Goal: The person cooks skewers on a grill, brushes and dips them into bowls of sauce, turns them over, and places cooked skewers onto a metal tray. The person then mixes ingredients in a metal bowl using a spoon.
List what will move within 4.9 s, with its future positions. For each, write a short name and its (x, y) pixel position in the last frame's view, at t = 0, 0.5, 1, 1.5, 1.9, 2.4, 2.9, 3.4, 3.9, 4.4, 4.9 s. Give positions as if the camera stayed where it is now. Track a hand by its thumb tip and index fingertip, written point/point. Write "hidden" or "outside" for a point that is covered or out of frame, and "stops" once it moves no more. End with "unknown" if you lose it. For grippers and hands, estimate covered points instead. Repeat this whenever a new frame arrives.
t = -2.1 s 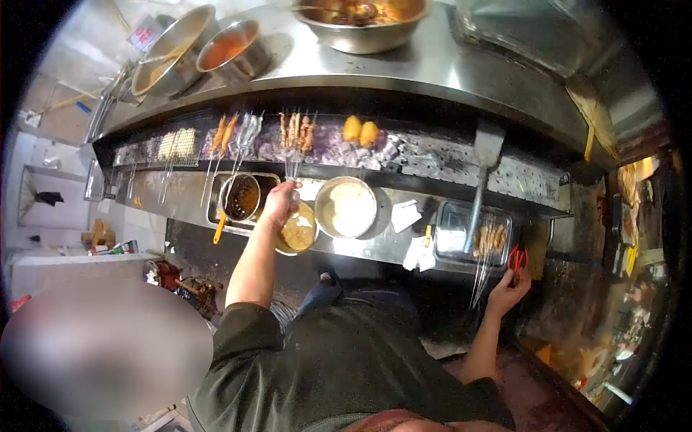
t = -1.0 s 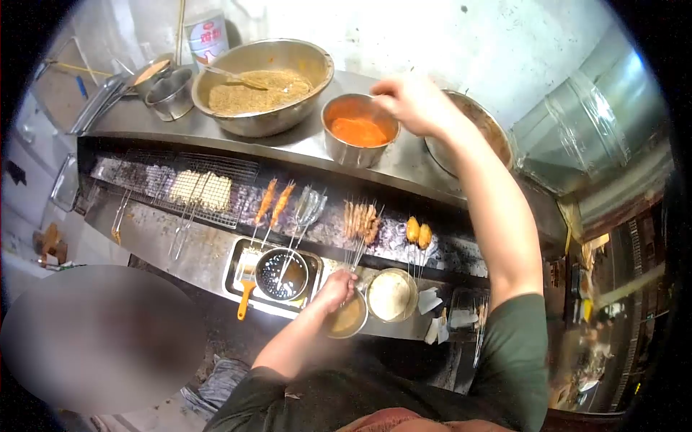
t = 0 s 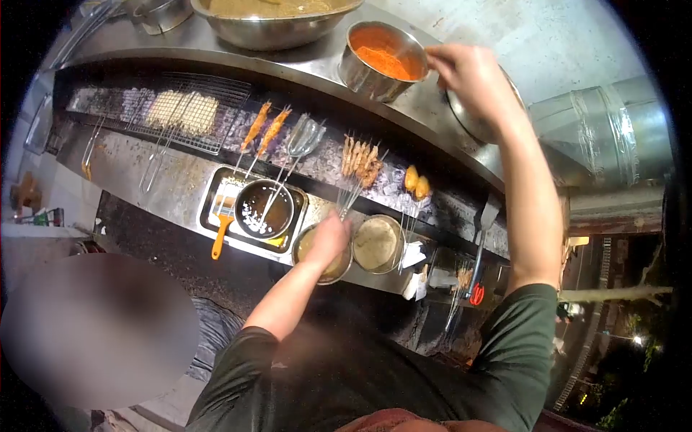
bunch of long meat skewers: (360, 163) (371, 165) (363, 160) (362, 158) (368, 159) (362, 158) (364, 158) (364, 160) (427, 198) (487, 259) (484, 288)
left hand: (349, 220)/(335, 215) (342, 223)/(340, 217) (348, 214)/(357, 216) (353, 216)/(342, 209) (344, 217)/(337, 214) (349, 211)/(357, 216) (346, 217)/(342, 216) (352, 214)/(354, 218) (399, 261)/(400, 269) (458, 301)/(455, 307) (453, 322)/(448, 328)
right hand: (434, 63)/(428, 51) (418, 136)/(411, 128) (400, 143)/(396, 133) (404, 141)/(399, 132) (398, 152)/(395, 144) (385, 150)/(380, 141) (387, 132)/(391, 130) (388, 182)/(387, 170) (490, 300)/(499, 302) (441, 310)/(444, 309) (454, 309)/(452, 311)

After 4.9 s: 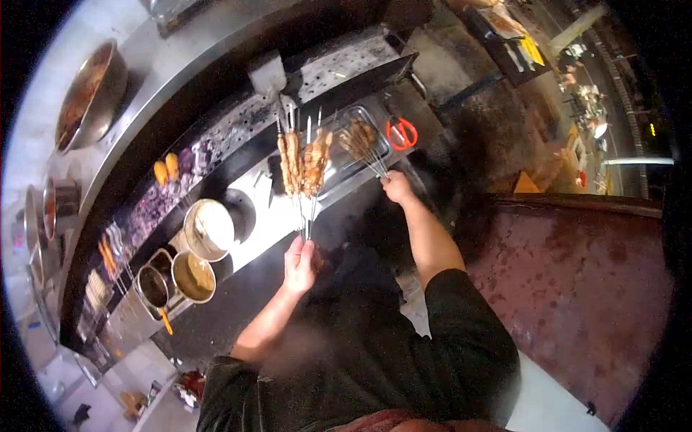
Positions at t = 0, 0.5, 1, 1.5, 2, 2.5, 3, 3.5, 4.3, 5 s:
bunch of long meat skewers: (304, 163) (245, 186) (344, 159) (326, 159) (328, 157) (323, 158) (310, 166) stops
folded white napkin: (315, 173) (315, 173) (399, 94) stops
forked skewer of small gray fish: (116, 241) (116, 241) (116, 241) (116, 241) (116, 241) (116, 241) (116, 241) (122, 234) (122, 228) (116, 232)
forked skewer of small gray fish: (122, 238) (122, 238) (122, 238) (122, 238) (122, 238) (122, 238) (122, 238) (127, 224) (128, 218) (130, 217)
left hand: (308, 241)/(312, 250) (295, 251)/(301, 256) (354, 230)/(356, 238) (345, 211)/(350, 220) (344, 198)/(352, 206) (348, 200)/(339, 208) (132, 283)/(124, 282) (139, 266)/(143, 262) (138, 263)/(143, 256) (132, 267)/(136, 265)
right hand: (382, 178)/(386, 181) (324, 176)/(320, 170) (407, 106)/(412, 98) (384, 174)/(386, 183) (389, 171)/(388, 177) (399, 164)/(401, 170) (335, 197)/(342, 183) (200, 273)/(194, 257) (156, 265)/(160, 261) (144, 262)/(148, 263)

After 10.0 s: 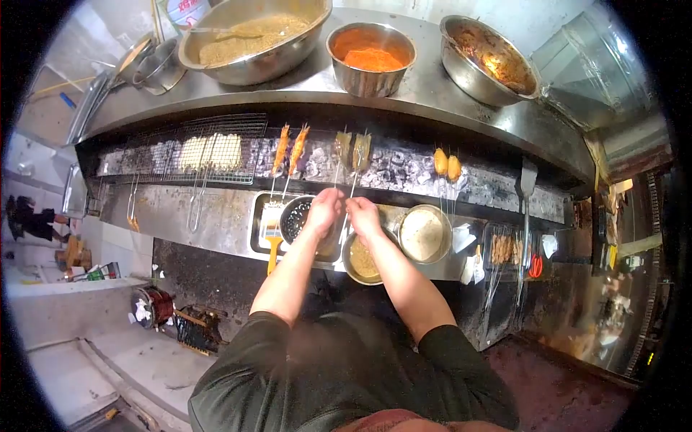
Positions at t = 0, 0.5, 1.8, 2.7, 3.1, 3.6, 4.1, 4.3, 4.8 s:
left hand: (335, 190)/(340, 195) (334, 190)/(340, 194) (337, 192)/(344, 198) (311, 211)/(311, 213) (283, 213)/(286, 213) (284, 211)/(264, 201) (290, 199)/(300, 201) stops
right hand: (347, 201)/(345, 203) (347, 200)/(344, 202) (350, 199)/(348, 201) (445, 219)/(453, 211) (443, 215)/(436, 215) (456, 216)/(461, 211) (434, 232)/(443, 221) (408, 234)/(420, 225) (374, 259)/(378, 256)

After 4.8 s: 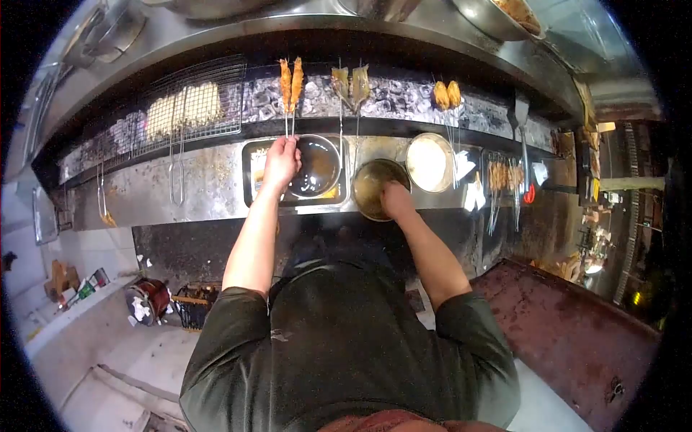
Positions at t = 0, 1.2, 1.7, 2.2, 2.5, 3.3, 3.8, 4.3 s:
orange shrimp skewer: (285, 83) (281, 83) (276, 84) (273, 84) (270, 85) (267, 88) stops
orange shrimp skewer: (296, 83) (296, 81) (281, 85) (270, 95) stops
left hand: (294, 138)/(300, 142) (283, 136)/(280, 141) (278, 140)/(274, 141) (272, 137)/(273, 139) (269, 140)/(271, 143) (267, 141)/(272, 146) (267, 141)/(280, 143) (269, 138)/(281, 143)
right hand: (383, 194)/(385, 191) outside outside (268, 13)/(271, 6) (262, 56)/(265, 52) (259, 67)/(264, 65) (258, 74)/(264, 72) (257, 57)/(265, 55)

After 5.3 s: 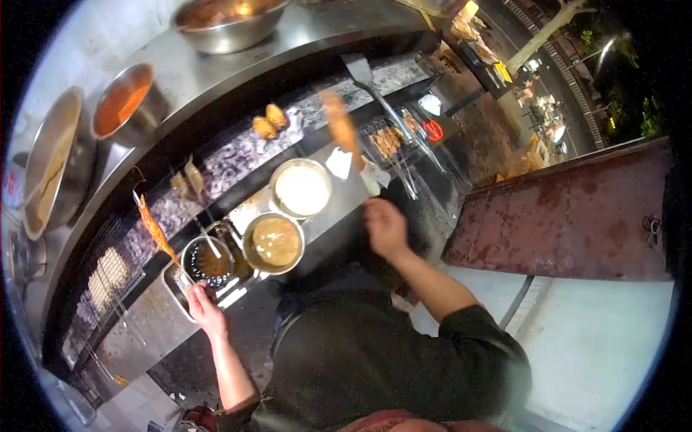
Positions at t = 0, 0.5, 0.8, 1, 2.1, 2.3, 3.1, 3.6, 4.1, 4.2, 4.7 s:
orange shrimp skewer: (155, 229) (421, 124) (424, 133) (415, 128) hidden hidden hidden hidden hidden hidden hidden
orange shrimp skewer: (341, 124) (397, 143) (394, 142) (394, 142) hidden hidden hidden hidden hidden hidden hidden
left hand: (195, 287)/(205, 286) (429, 182)/(429, 188) (428, 172)/(431, 176) (425, 163)/(429, 164) (217, 229)/(187, 238) (211, 225)/(211, 226) (206, 230)/(216, 225) (210, 228)/(217, 230) (209, 238)/(212, 238) (209, 238)/(211, 237) (210, 230)/(217, 226)
right hand: (372, 210)/(366, 205) (410, 181)/(406, 180) (433, 178)/(427, 179) (440, 171)/(435, 168) (405, 184)/(404, 174) (363, 228)/(363, 212) (275, 243)/(266, 233) (270, 250)/(272, 248) (167, 163)/(166, 158) (166, 160)/(165, 154) (158, 171)/(156, 166)

